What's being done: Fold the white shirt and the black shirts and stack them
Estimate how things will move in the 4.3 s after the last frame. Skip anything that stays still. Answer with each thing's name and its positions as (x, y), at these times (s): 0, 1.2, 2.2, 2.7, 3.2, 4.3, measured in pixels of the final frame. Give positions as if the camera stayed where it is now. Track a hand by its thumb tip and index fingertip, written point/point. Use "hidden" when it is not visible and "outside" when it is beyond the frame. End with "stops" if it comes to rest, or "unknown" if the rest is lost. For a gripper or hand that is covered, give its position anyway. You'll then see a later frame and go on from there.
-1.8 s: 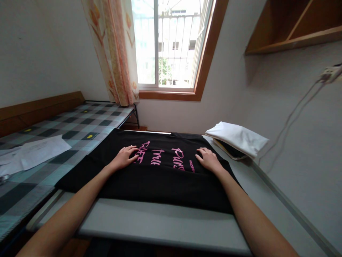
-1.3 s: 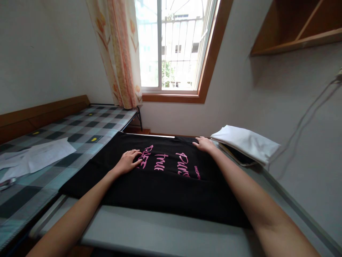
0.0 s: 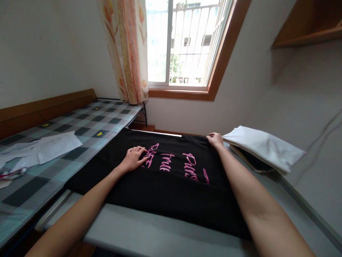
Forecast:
left hand: (149, 158)/(148, 153) (148, 158)/(148, 153) (148, 158)/(148, 153) (149, 158)/(148, 153) (148, 158)/(148, 153) (182, 137)/(182, 137)

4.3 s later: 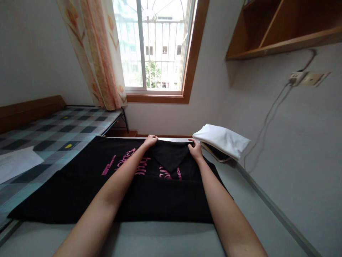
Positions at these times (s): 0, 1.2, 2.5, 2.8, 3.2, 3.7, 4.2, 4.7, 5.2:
left hand: (158, 139)/(159, 140) (158, 141)/(161, 139) (156, 150)/(158, 147) (161, 146)/(161, 142) (163, 148)/(168, 145) (158, 145)/(160, 143) (161, 146)/(163, 144) (165, 148)/(168, 144) (159, 143)/(159, 142)
right hand: (189, 145)/(188, 140) (191, 145)/(190, 141) (184, 157)/(186, 157) (188, 148)/(190, 147) (188, 148)/(189, 145) (167, 169)/(169, 165) (164, 169)/(166, 166) (182, 151)/(184, 146) (192, 147)/(190, 144)

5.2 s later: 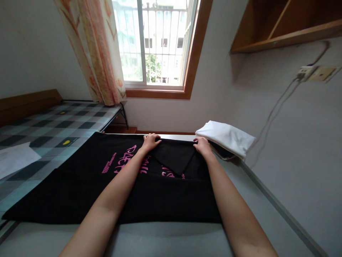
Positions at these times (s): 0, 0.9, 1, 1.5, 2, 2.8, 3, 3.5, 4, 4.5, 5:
black shirt with pink lettering: (141, 173) (142, 172) (141, 172) (141, 173) (142, 172) (141, 174) (141, 175) (141, 176) (141, 182) stops
left hand: (161, 140)/(160, 139) (166, 141)/(166, 139) (170, 144)/(170, 142) (170, 146)/(170, 139) (146, 138)/(147, 135) (97, 136)/(101, 135) (94, 134)/(96, 133) (78, 144)/(82, 142) (71, 156)/(75, 154) (81, 159)/(86, 157) (79, 159)/(82, 157)
right hand: (195, 145)/(193, 141) (195, 140)/(193, 138) (189, 140)/(188, 138) (175, 146)/(179, 140) (176, 147)/(180, 140) (191, 142)/(188, 138) (193, 142)/(191, 140) (195, 141)/(194, 140) (205, 159)/(199, 156) (207, 152)/(204, 150) (204, 157)/(201, 154)

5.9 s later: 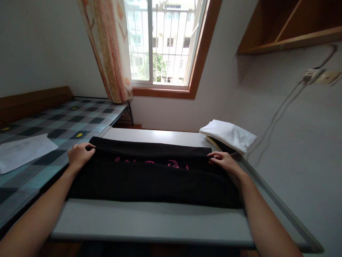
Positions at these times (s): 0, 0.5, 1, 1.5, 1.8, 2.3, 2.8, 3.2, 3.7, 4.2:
black shirt with pink lettering: (148, 171) (148, 172) (149, 171) (150, 171) (149, 170) (149, 162) (149, 156) stops
left hand: (93, 148)/(94, 148) (96, 151)/(94, 150) (95, 150)/(94, 149) (96, 149)/(96, 146) (96, 149)/(96, 145) (96, 142)/(96, 139) (95, 144)/(97, 139) (96, 146)/(102, 142) (96, 143)/(97, 142) (95, 143)/(97, 142)

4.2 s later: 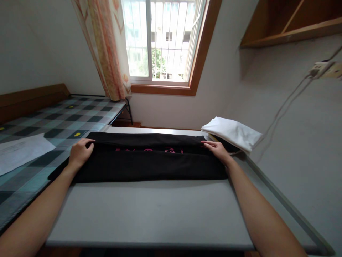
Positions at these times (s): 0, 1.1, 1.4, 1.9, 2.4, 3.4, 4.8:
black shirt with pink lettering: (148, 157) (148, 158) (147, 158) (147, 159) (149, 158) (146, 159) (140, 159)
left hand: (93, 143)/(95, 142) (87, 145)/(88, 145) (87, 144)/(88, 146) (88, 147)/(88, 149) (86, 145)/(81, 145) (117, 145)/(119, 141) (206, 152)/(204, 153)
right hand: (203, 144)/(200, 142) (207, 150)/(205, 150) (208, 149)/(206, 149) (209, 152)/(208, 153) (207, 149)/(206, 152) (212, 147)/(212, 148) (212, 155)/(213, 159)

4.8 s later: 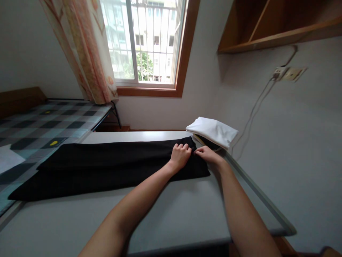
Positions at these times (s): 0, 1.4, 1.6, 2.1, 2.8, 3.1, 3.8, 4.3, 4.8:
left hand: (189, 151)/(188, 153) (181, 149)/(183, 149) (169, 150)/(171, 146) (170, 156)/(171, 147) stops
right hand: (195, 154)/(196, 158) (187, 145)/(186, 147) (188, 146)/(188, 145) (187, 142)/(188, 138) (191, 144)/(190, 136) (173, 146)/(172, 138) (177, 147)/(184, 140) stops

